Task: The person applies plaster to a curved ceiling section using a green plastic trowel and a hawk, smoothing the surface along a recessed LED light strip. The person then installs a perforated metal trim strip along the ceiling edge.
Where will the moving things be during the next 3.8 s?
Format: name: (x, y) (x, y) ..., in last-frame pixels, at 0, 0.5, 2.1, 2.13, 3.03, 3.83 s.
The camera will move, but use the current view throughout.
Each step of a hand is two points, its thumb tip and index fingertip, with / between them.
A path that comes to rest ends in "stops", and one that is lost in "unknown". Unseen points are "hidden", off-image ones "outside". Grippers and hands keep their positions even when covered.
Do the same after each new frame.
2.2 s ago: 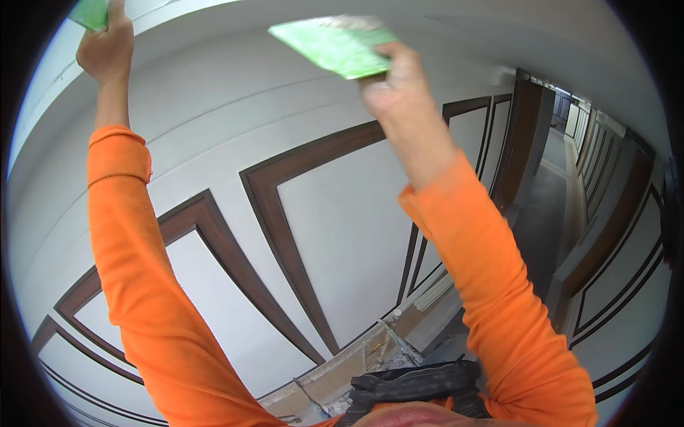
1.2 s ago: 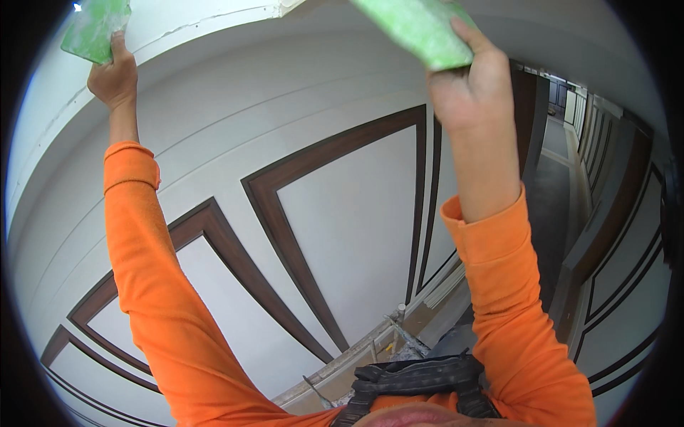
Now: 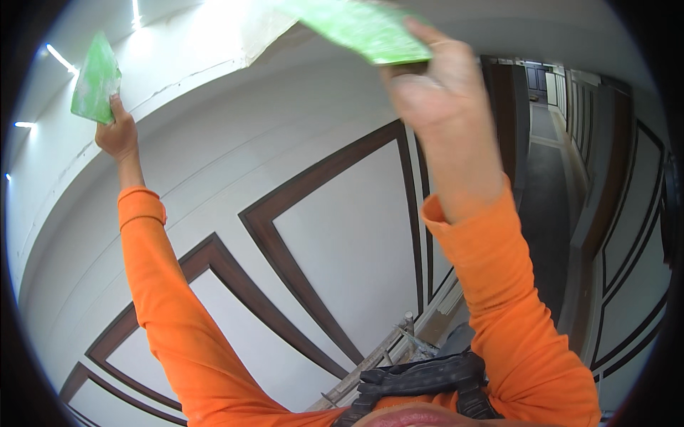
green plastic plaster scraper: (358, 29) (304, 57) (373, 8) (373, 42) (408, 37) outside
right hand: (420, 18)/(403, 17) (331, 50)/(334, 51) (350, 44)/outside (350, 81)/(402, 7) (382, 60)/(417, 18) (375, 28)/outside

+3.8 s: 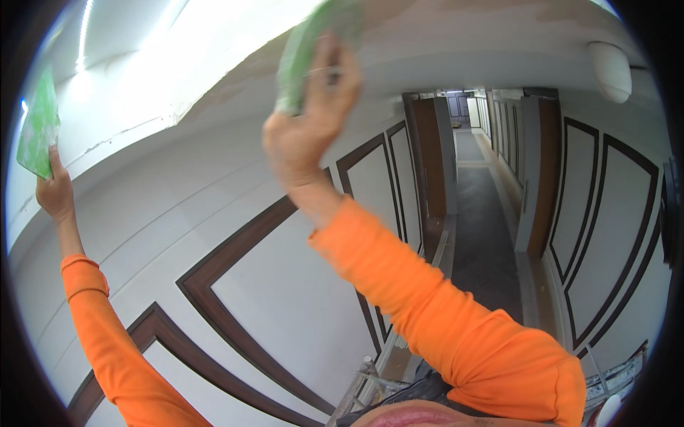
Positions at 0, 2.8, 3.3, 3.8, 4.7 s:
green plastic plaster scraper: (40, 126) (44, 123) (72, 133) (130, 153) (553, 263)
green plastic plaster scraper: (310, 53) (199, 126) (516, 45) hidden (615, 261)
right hand: (294, 85)/(321, 35) (218, 118)/(219, 116) (549, 55)/(514, 34) unknown

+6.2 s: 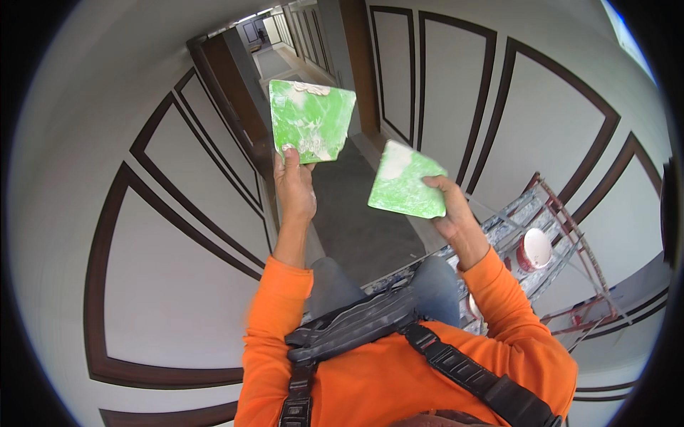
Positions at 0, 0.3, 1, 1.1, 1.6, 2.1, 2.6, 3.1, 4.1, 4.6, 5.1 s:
green plastic plaster scraper: (310, 121) (341, 132) (354, 128) (357, 131) (352, 111) (386, 114) (417, 161) (398, 140) (460, 241) (467, 268) (469, 283)
green plastic plaster scraper: (407, 181) (399, 158) (367, 157) (376, 178) (418, 184) (419, 188) (436, 185) (457, 205) (505, 324) (480, 309) (466, 311)
left hand: (289, 145)/(294, 128) (311, 122)/(326, 124) (332, 114)/(346, 117) (333, 113)/(347, 116) (315, 107)/(324, 98) (353, 126)/(353, 108) (396, 177)/(405, 153) (379, 163)/(376, 148) (450, 236)/(449, 232) (459, 260)/(458, 254) (466, 279)/(468, 275)
right hand: (423, 175)/(416, 167) (422, 169)/(405, 152) (406, 168)/(381, 160) (401, 184)/(377, 177) (426, 192)/(421, 179) (432, 183)/(423, 175) (456, 180)/(443, 171) (471, 204)/(462, 197) (512, 321)/(513, 321) (485, 307)/(486, 308) (474, 305)/(473, 309)

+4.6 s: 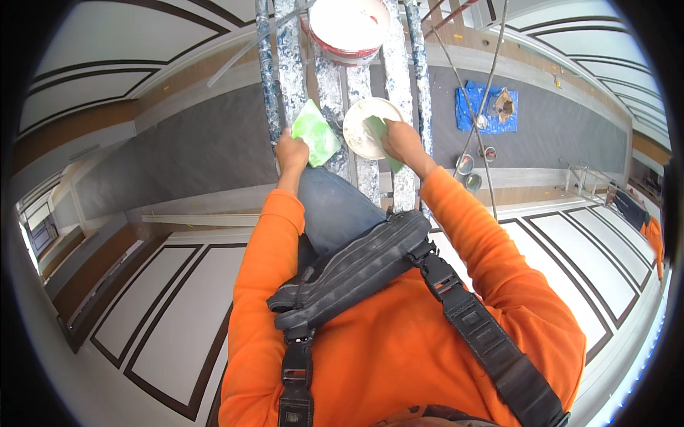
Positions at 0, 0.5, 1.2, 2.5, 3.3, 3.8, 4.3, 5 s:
green plastic plaster scraper: (314, 133) (335, 142) (329, 140) (295, 122) (250, 113) (294, 117) stops
green plastic plaster scraper: (383, 141) (374, 151) (386, 151) (377, 103) (308, 101) (352, 99) (322, 130) (360, 132)
perforated metal trim strip: (307, 6) (307, 6) (307, 6) (307, 6) (307, 6) (307, 6) (307, 6) outside
left hand: (298, 139)/(290, 130) (329, 143)/(325, 130) (320, 141)/(316, 129) (270, 118)/(282, 109) (264, 135)/(257, 107) (282, 129)/(279, 119) (252, 115)/(243, 106) (238, 83)/(233, 76)
right hand: (385, 136)/(386, 129) (372, 140)/(375, 137) (385, 139)/(384, 139) (402, 125)/(373, 112) (329, 86)/(317, 86) (358, 84)/(356, 84) (327, 112)/(320, 119) (372, 120)/(368, 120)

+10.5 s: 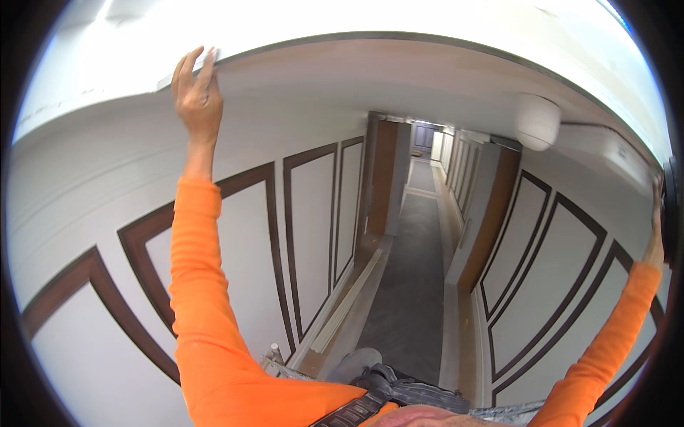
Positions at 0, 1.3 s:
perforated metal trim strip: (449, 42) (595, 100)
left hand: (217, 69)/(219, 51) (365, 31)/(388, 17)

